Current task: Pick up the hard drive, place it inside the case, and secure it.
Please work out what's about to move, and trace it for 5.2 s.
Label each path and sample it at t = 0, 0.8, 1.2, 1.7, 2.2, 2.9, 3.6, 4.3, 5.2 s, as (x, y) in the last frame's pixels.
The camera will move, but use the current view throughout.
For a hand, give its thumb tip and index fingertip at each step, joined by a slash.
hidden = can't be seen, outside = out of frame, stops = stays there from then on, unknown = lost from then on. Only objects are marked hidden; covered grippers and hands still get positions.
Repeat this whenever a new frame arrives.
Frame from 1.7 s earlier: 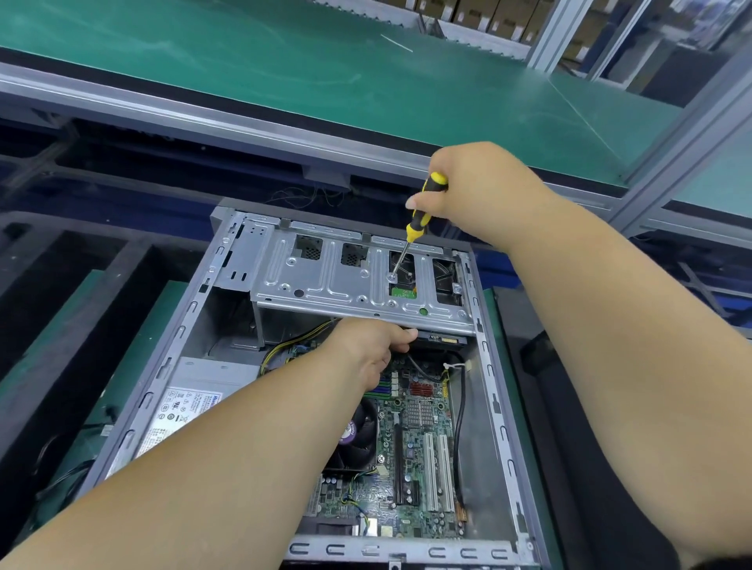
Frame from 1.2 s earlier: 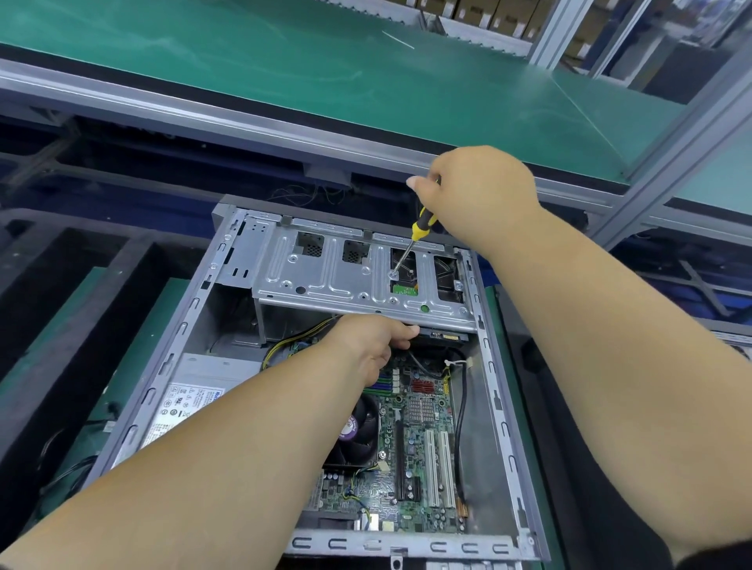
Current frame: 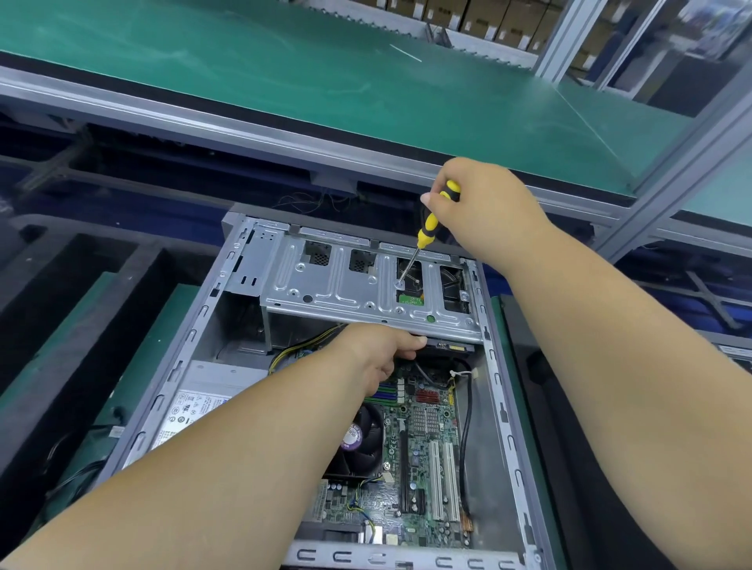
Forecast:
yellow and black screwdriver: (427, 234) (469, 239) (471, 248) (477, 248) (477, 248) (442, 267) (429, 261) stops
left hand: (424, 343)/(415, 348) (380, 274)/(406, 289) (397, 286)/(400, 288) (403, 282)/(404, 281) (404, 312)/(405, 334) (429, 321)/(420, 337) stops
right hand: (425, 189)/(438, 197) (516, 186)/(513, 214) (516, 197)/(513, 226) (522, 202)/(517, 217) (509, 220)/(515, 208) (461, 242)/(462, 227) (423, 204)/(460, 231) (408, 201)/(458, 221) (417, 197)/(464, 221)

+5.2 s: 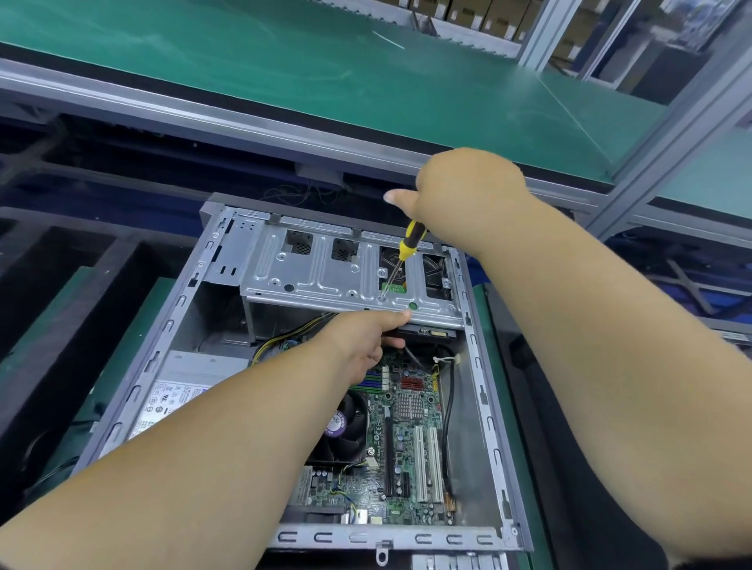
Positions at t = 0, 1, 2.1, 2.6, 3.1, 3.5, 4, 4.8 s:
yellow and black screwdriver: (408, 247) (410, 248) (496, 246) (488, 250) (480, 243) (478, 237) (479, 240) (483, 241)
left hand: (409, 314)/(401, 323) (408, 315)/(401, 324) (411, 350)/(424, 360) (408, 331)/(404, 347) (417, 329)/(415, 342) stops
right hand: (395, 184)/(442, 207) (399, 189)/(431, 214) (530, 185)/(530, 220) (498, 204)/(509, 224) (483, 199)/(496, 215) (474, 198)/(486, 203) (473, 203)/(497, 208) (501, 167)/(496, 199)

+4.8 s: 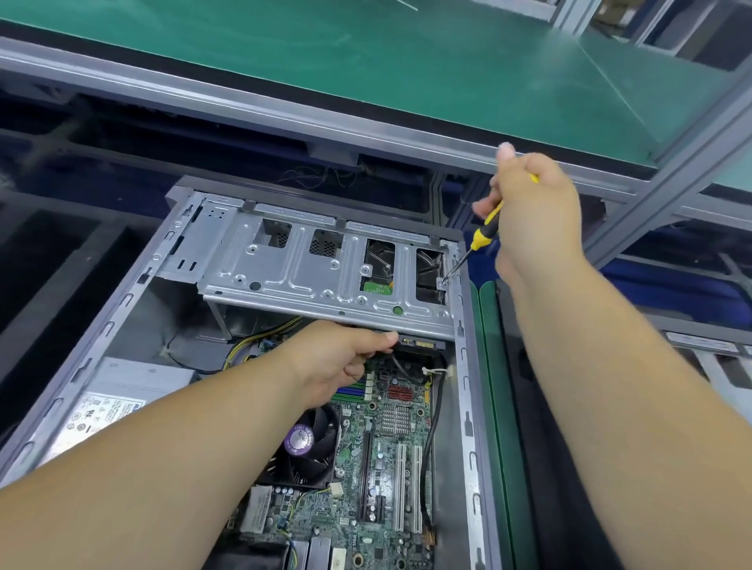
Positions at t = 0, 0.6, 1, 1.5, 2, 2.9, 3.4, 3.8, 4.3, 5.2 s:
yellow and black screwdriver: (482, 237) (479, 237) (472, 231) (485, 211) (433, 248) (466, 257) (468, 253) (472, 254) (489, 242) (406, 242)
left hand: (398, 344)/(395, 346) (397, 342)/(396, 346) (397, 341)/(393, 355) (399, 339)/(390, 355) (361, 348)/(394, 341) (388, 311)/(411, 315) (389, 307)/(383, 307) (384, 300)/(381, 300) (385, 273)/(390, 304) (385, 338)/(380, 343)
right hand: (507, 145)/(499, 186) (506, 162)/(504, 182) (478, 174)/(496, 190) (500, 159)/(519, 171) (454, 187)/(467, 209) (498, 190)/(512, 218) (506, 195)/(517, 219) (513, 221)/(512, 208) (538, 193)/(545, 220) (413, 199)/(438, 211)

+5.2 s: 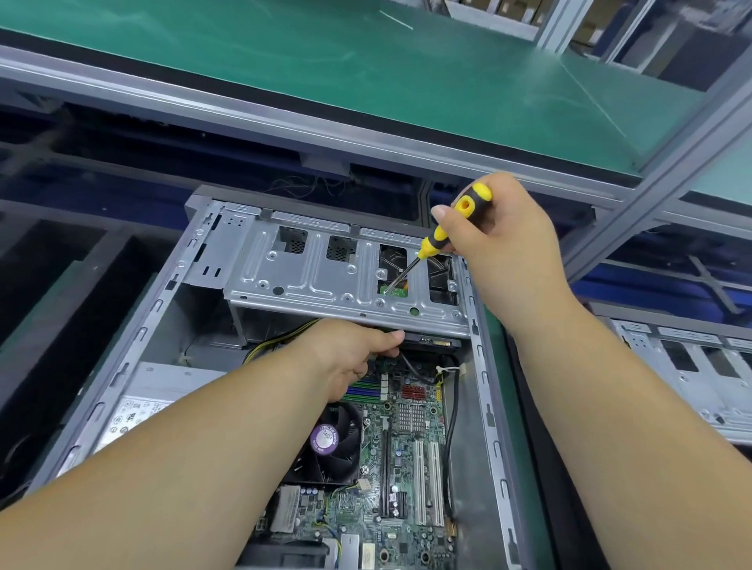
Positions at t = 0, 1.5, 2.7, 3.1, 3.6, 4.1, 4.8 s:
yellow and black screwdriver: (430, 246) (404, 253) stops
right hand: (437, 206)/(461, 217) (392, 197)/(406, 196) (402, 186)/(417, 201) (411, 188)/(414, 206) (402, 195)/(397, 185) (393, 188)/(413, 204) (393, 196)/(425, 215)

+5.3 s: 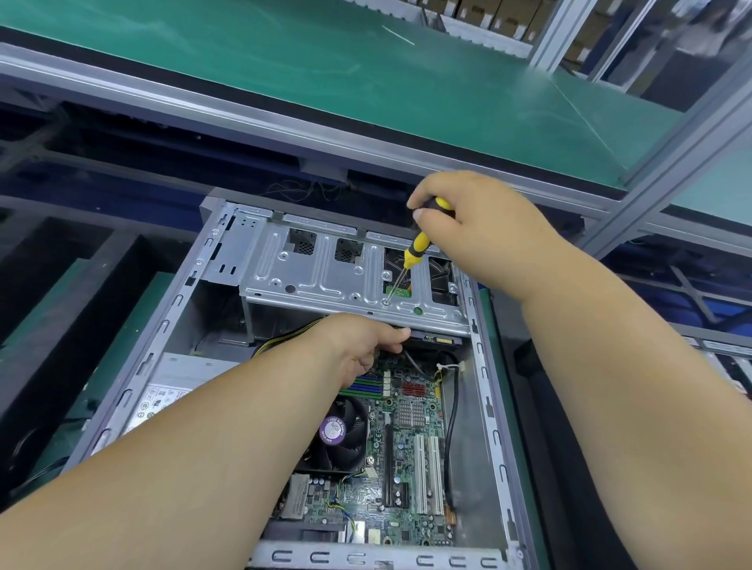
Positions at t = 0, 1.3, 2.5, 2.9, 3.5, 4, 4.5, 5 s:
yellow and black screwdriver: (412, 255) (413, 255) (446, 239) (463, 244) (472, 246) (461, 249) (450, 232) (427, 233)
small silver screw: hidden hidden (368, 249) (385, 249) (387, 255) (387, 264) (404, 263) (388, 273)
left hand: (409, 332)/(398, 345) (408, 336)/(398, 341) (373, 255)/(373, 271) (368, 251)/(390, 253) (378, 259)/(389, 255) (379, 259)/(389, 260) (408, 324)/(408, 359) (410, 310)/(397, 357)
right hand: (418, 205)/(410, 206) (412, 210)/(419, 215) (497, 215)/(493, 221) (516, 227)/(510, 231) (525, 224)/(521, 228) (505, 231)/(509, 222) (478, 212)/(480, 201) (448, 209)/(446, 198)

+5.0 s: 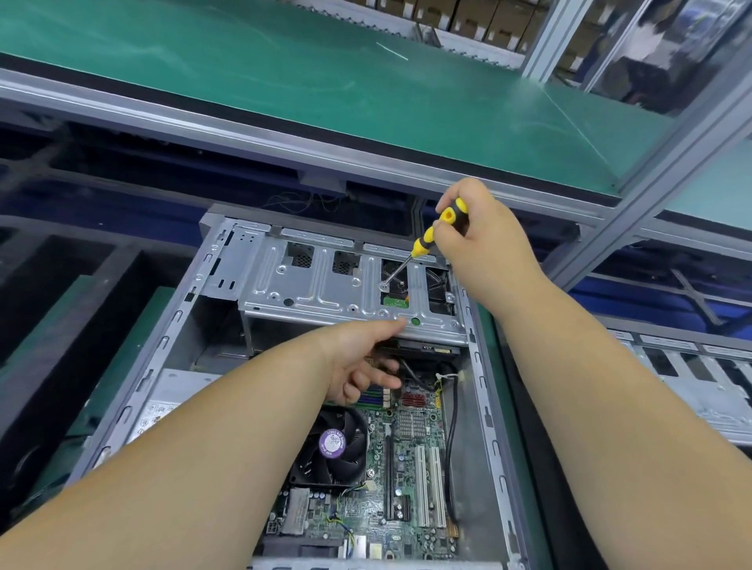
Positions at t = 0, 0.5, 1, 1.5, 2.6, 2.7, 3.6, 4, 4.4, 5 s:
yellow and black screwdriver: (422, 244) (401, 242) (408, 244) (407, 240) (408, 241) (408, 242) (402, 243) stops
left hand: (408, 320)/(396, 368) (410, 325)/(401, 340) (410, 325)/(401, 339) (410, 325)/(402, 342) stops
right hand: (442, 221)/(440, 211) (410, 217)/(404, 209) (400, 188)/(413, 197) (406, 186)/(409, 204) (415, 196)/(409, 182) (404, 193)/(415, 190) (406, 197)/(398, 188) (405, 200)/(407, 185) (397, 202)/(416, 204) (405, 208)/(395, 182)

